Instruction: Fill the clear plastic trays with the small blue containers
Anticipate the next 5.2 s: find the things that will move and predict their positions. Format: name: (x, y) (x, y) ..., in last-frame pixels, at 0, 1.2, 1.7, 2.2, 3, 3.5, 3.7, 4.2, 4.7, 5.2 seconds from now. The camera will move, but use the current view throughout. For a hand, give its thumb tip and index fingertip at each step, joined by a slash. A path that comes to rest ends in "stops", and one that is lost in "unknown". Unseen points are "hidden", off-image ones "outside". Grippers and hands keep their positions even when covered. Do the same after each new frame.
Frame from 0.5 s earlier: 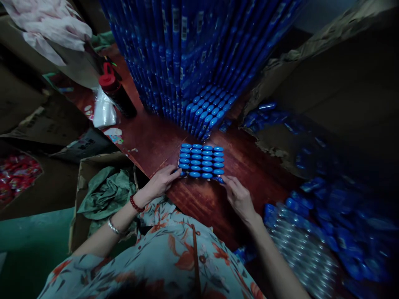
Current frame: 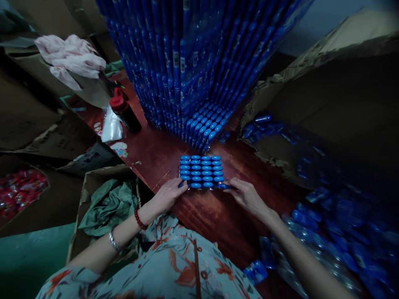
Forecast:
tray filled with blue containers: (201, 171) (202, 168) (212, 173) (215, 102) stops
empty clear plastic tray: (315, 257) (315, 257) (315, 257) (315, 257) (315, 257) (315, 257) (339, 280) (225, 186) (213, 199) (206, 202)
left hand: (183, 188)/(188, 188) (187, 164)/(179, 154) (184, 172)/(186, 161) (216, 139)/(191, 122) (204, 181)/(207, 164) (209, 211)/(220, 199) (207, 210)/(217, 199) (199, 187)/(204, 172) (196, 194)/(198, 176) (195, 186)/(206, 178)
right hand: (225, 189)/(222, 189) (219, 166)/(223, 154) (247, 180)/(250, 163) (265, 97)/(255, 89) (257, 189)/(259, 174) unknown

